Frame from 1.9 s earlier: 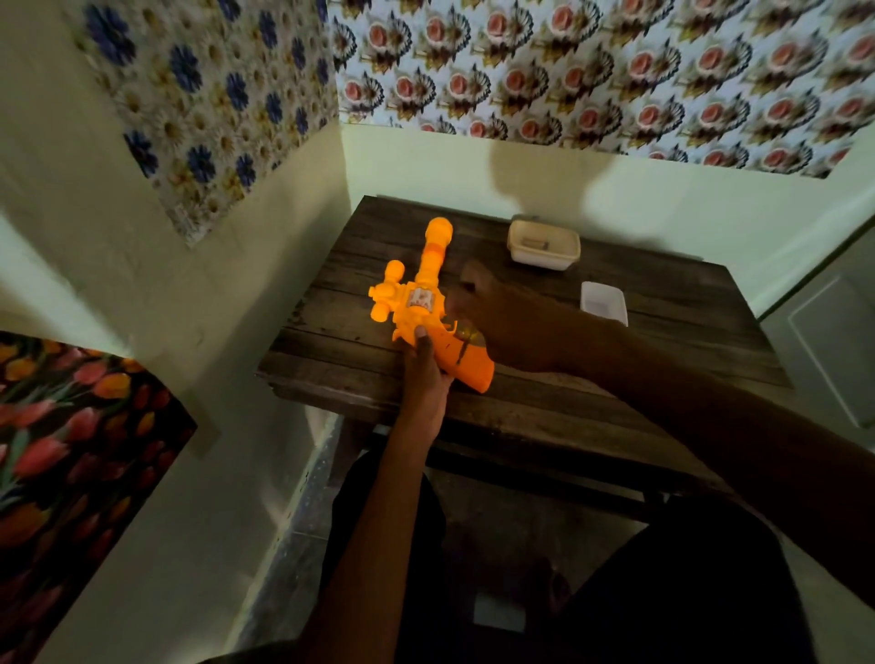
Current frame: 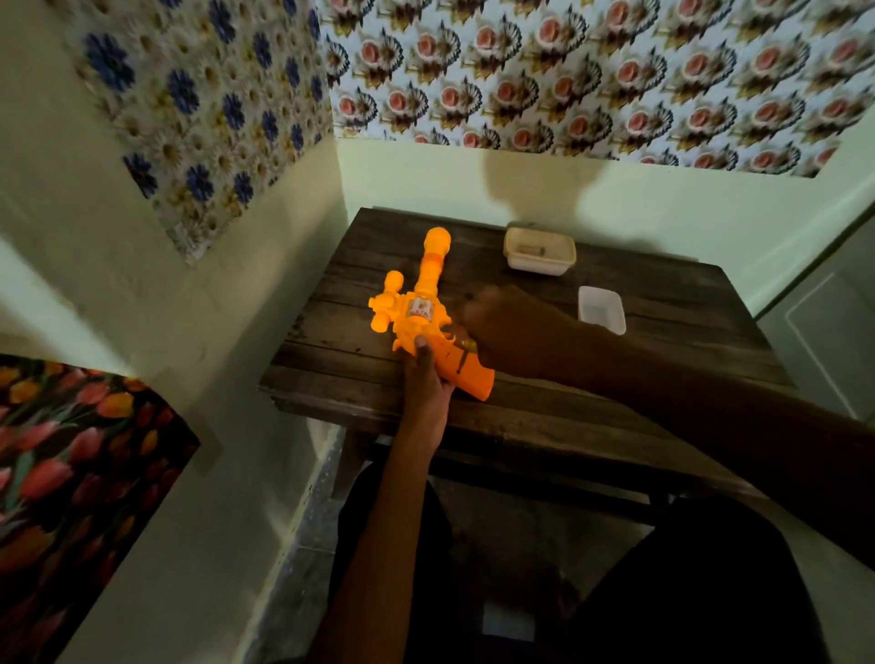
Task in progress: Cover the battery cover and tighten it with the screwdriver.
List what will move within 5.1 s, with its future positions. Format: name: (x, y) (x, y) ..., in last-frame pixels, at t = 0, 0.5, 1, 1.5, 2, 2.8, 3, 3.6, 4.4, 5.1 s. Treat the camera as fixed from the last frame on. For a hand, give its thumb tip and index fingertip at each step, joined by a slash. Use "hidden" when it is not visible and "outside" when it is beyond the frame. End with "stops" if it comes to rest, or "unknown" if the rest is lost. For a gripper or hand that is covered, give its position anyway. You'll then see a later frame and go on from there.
yellow screwdriver: (466, 348) (466, 349) (466, 351) (466, 357) (467, 360) (575, 353) (617, 363) (607, 380) (614, 391) (614, 391)
blue translucent lid: hidden hidden hidden hidden hidden (545, 329) (545, 329) (545, 329) (566, 327) (615, 306)

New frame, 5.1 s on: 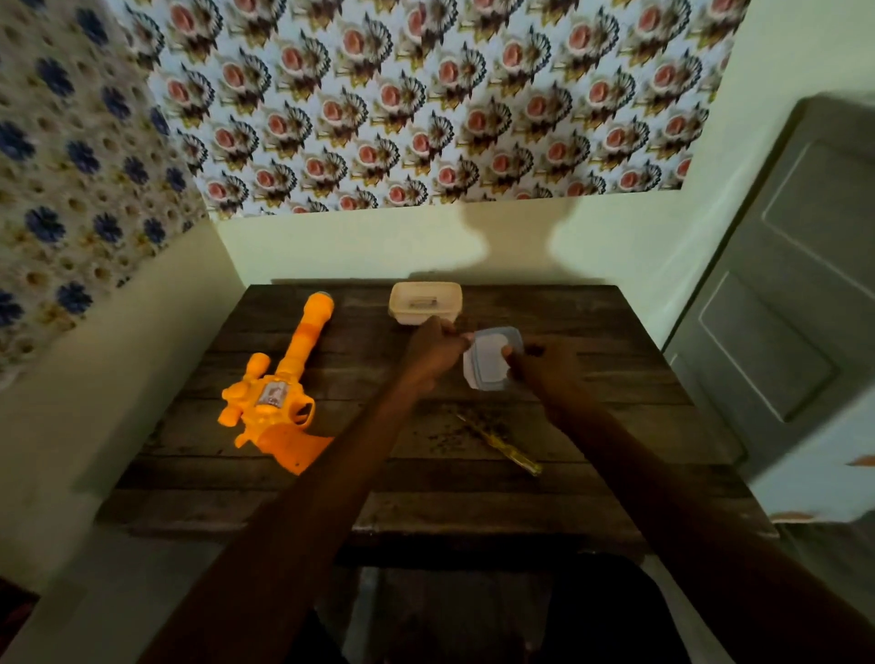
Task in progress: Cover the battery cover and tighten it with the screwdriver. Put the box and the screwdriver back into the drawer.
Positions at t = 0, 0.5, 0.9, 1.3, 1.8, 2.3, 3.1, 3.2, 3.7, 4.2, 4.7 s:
yellow screwdriver: (502, 446) (502, 446) (502, 446) (502, 446) (502, 446) (466, 423) (477, 411) (475, 414) (481, 344) (486, 288) (512, 201)
blue translucent lid: (494, 353) (483, 358) (485, 359) (512, 355) (521, 398) (488, 463) (489, 461) (488, 462) (493, 408) (495, 319) (515, 217)
small clear plastic box: (487, 366) (484, 363) (486, 365) (512, 358) (522, 403) (501, 458) (494, 458) (493, 460) (495, 412) (494, 321) (515, 221)
beige battery box: (425, 303) (425, 303) (425, 303) (425, 303) (425, 303) (425, 303) (425, 303) (425, 303) (425, 303) (428, 305) (432, 230)
left hand: (473, 333)/(461, 329) (465, 344)/(465, 343) (470, 343)/(471, 341) (489, 319)/(483, 335) (494, 324)/(498, 352) (450, 405)/(447, 416) (439, 419)/(438, 428) (435, 419)/(434, 425) (420, 380)/(415, 382) (441, 324)/(445, 272) (465, 198)/(423, 205)
right hand: (505, 349)/(508, 349) (488, 343)/(507, 357) (491, 348)/(507, 353) (551, 307)/(531, 337) (516, 342)/(514, 379) (488, 484)/(509, 452) (479, 475)/(511, 439) (478, 473)/(510, 438) (469, 408)/(488, 389) (476, 307)/(488, 304) (490, 194)/(508, 195)

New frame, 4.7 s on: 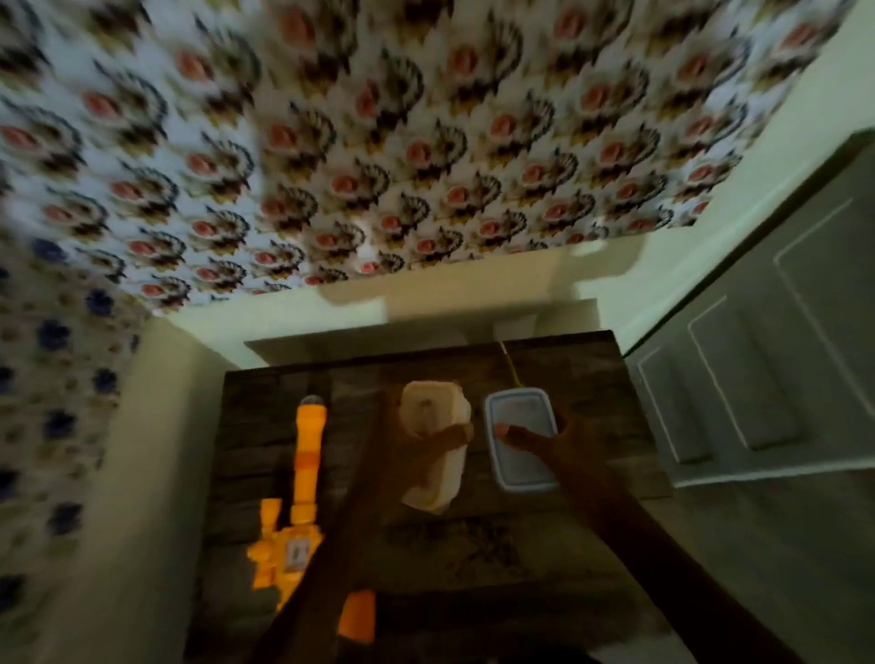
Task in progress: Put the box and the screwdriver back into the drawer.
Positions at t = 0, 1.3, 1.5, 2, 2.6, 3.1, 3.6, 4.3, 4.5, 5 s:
yellow screwdriver: (513, 370) outside outside outside outside outside outside stops
blue translucent lid: (521, 438) outside outside outside outside outside outside stops
small clear plastic box: (521, 441) outside outside outside outside outside outside stops
beige battery box: (433, 445) (806, 358) outside outside outside outside outside stops
left hand: (466, 421)/(416, 388) (869, 299)/(766, 278) outside outside outside outside outside outside outside outside
right hand: (494, 427)/(511, 408) outside outside outside outside outside outside outside outside outside

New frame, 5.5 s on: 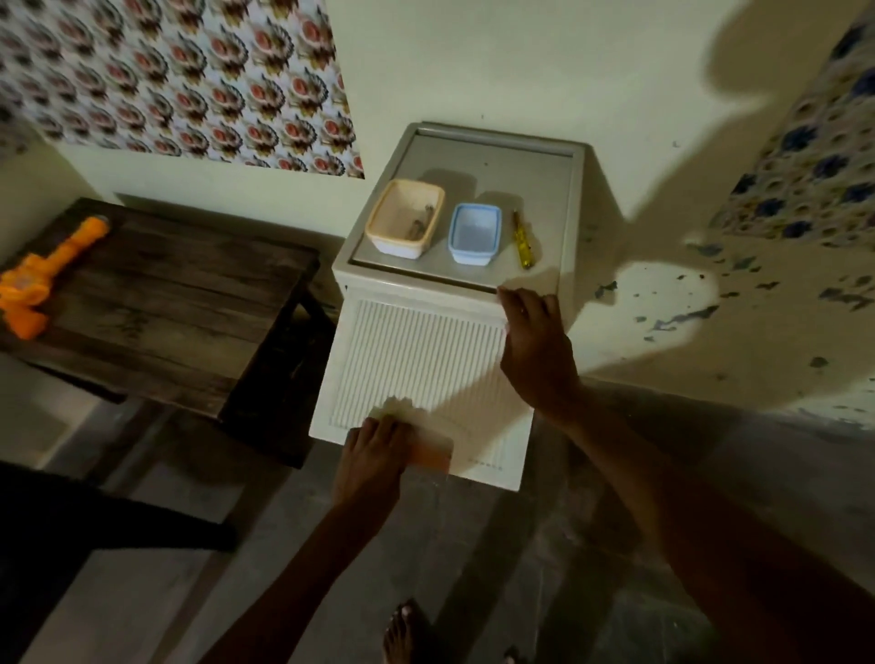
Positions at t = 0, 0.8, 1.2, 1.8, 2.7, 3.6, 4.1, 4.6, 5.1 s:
yellow screwdriver: (522, 241) (522, 241) (522, 241) (522, 241) (522, 241) (513, 257) (484, 370) hidden hidden
blue translucent lid: (474, 230) (474, 230) (469, 227) (439, 373) (446, 342) (446, 342) (446, 342) (446, 342) hidden
small clear plastic box: (474, 238) (474, 238) (469, 232) (440, 375) (446, 346) (446, 346) (446, 346) (446, 346) hidden
beige battery box: (405, 218) (405, 218) (403, 223) (355, 373) (404, 333) hidden hidden hidden hidden
white drawer flap with orange handle: (424, 387) (438, 314) (438, 314) (438, 314) (438, 314) (443, 318) (444, 319) (445, 317) (435, 327)
left hand: (403, 472)/(410, 436) (390, 267)/(379, 251) (380, 240)/(375, 240) (327, 396)/(323, 384) (395, 338)/(388, 333) (422, 333)/(440, 311) (427, 327)/(435, 312) (425, 328)/(434, 310) (418, 348)/(425, 340)
right hand: (510, 322)/(510, 291) (491, 268)/(508, 260) (482, 253)/(475, 265) (456, 395)/(456, 407) (456, 356)/(463, 360) (509, 267)/(516, 280) (480, 370)/(488, 382) (478, 361)/(492, 367) (500, 317)/(516, 286)

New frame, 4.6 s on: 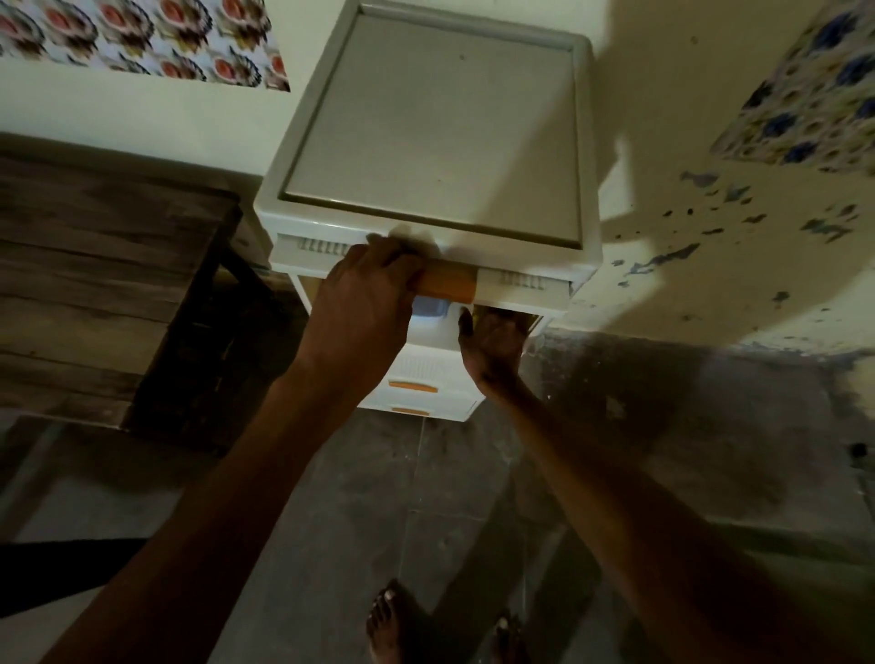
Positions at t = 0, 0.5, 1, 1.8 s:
white drawer flap with orange handle: (431, 275) (419, 290) (404, 364) (394, 306)
left hand: (408, 293)/(419, 265) (402, 322)/(411, 310) (397, 455)/(400, 437) (389, 396)/(411, 325)
right hand: (465, 327)/(483, 333) (523, 271)/(542, 224) (485, 341)/(523, 241) (518, 301)/(504, 244)

